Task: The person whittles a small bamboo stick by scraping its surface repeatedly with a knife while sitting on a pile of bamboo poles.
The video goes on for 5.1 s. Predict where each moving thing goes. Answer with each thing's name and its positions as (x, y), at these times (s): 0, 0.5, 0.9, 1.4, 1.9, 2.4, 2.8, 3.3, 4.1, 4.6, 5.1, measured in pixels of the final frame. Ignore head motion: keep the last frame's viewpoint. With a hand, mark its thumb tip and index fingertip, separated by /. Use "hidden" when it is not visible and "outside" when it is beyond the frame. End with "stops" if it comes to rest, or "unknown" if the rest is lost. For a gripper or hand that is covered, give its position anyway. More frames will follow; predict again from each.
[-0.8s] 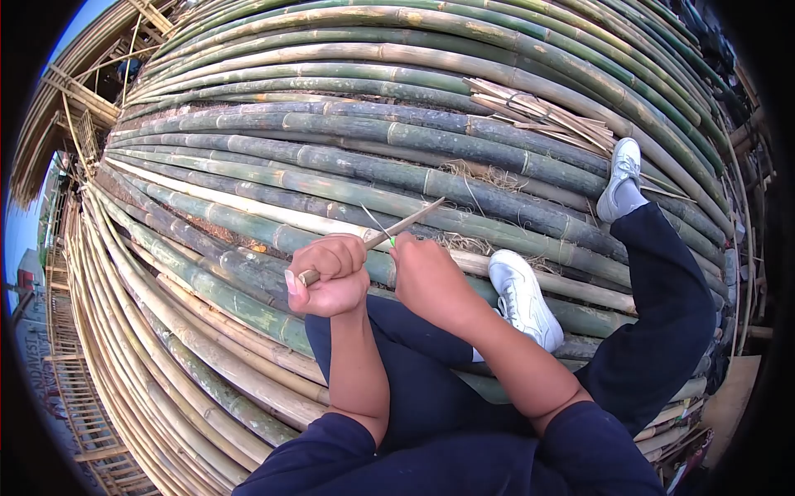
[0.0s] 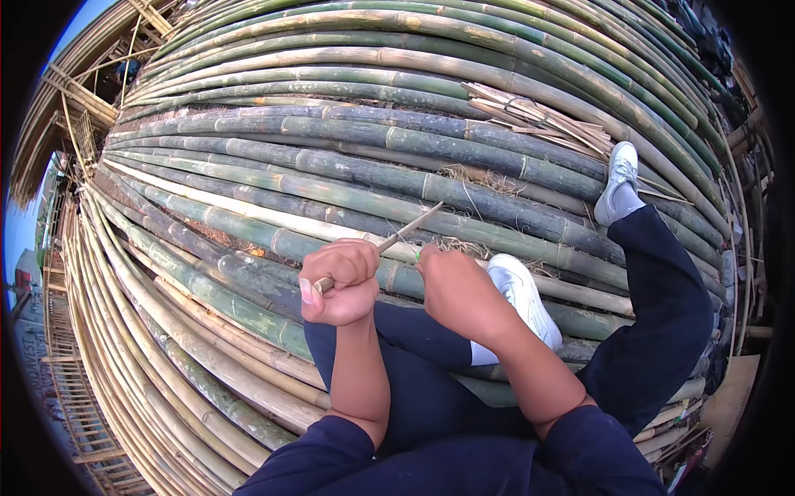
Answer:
thin bamboo stick: (384, 246) (369, 242) (372, 241) (366, 239) (376, 242) (384, 246) (378, 245) (368, 244) (377, 245) stops
knife with green handle: (416, 248) (422, 236) (423, 243) (402, 254) (463, 168) (483, 157) (458, 201) (389, 263) (392, 266) (392, 246) (395, 260)
left hand: (310, 289)/(346, 287) (276, 273)/(315, 280) (281, 275)/(318, 280) (266, 273)/(306, 277) (281, 277)/(320, 281) (295, 282)/(332, 283) (286, 278)/(326, 280) (279, 278)/(317, 282) (302, 295)/(338, 292) (301, 293)/(337, 290) (298, 293)/(331, 289)
right hand: (430, 272)/(433, 266) (426, 239)/(435, 249) (433, 257)/(439, 250) (415, 281)/(414, 281) (462, 196)/(464, 171) (472, 187)/(491, 174) (457, 223)/(458, 224) (399, 279)/(414, 282) (404, 290)/(413, 290) (397, 264)/(412, 272) (404, 280)/(418, 282)

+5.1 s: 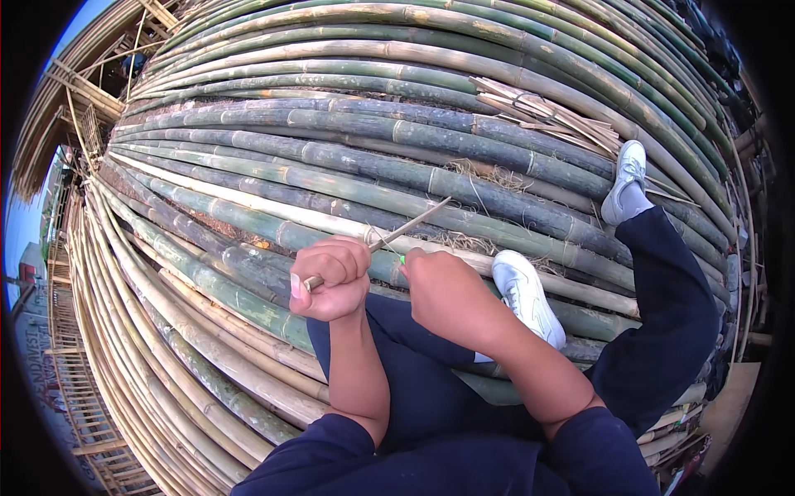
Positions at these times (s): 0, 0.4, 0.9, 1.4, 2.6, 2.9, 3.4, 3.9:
thin bamboo stick: (383, 242) (382, 240) (390, 244) (378, 237) (416, 252) (415, 245) (407, 244) (392, 244)
knife with green handle: (399, 254) (407, 259) (407, 238) (406, 238) (420, 233) (423, 238) (419, 226) (399, 226)
left hand: (299, 286)/(333, 283) (300, 284)/(336, 281) (309, 288)/(345, 286) (283, 272)/(320, 274) (351, 307)/(380, 300) (346, 304)/(371, 297) (334, 296)/(361, 292) (310, 293)/(344, 291)
right hand: (408, 275)/(422, 276) (437, 289)/(434, 279) (420, 260)/(424, 259) (416, 251)/(427, 260) (437, 231)/(438, 254) (444, 238)/(445, 260) (437, 224)/(437, 245) (416, 224)/(422, 246)

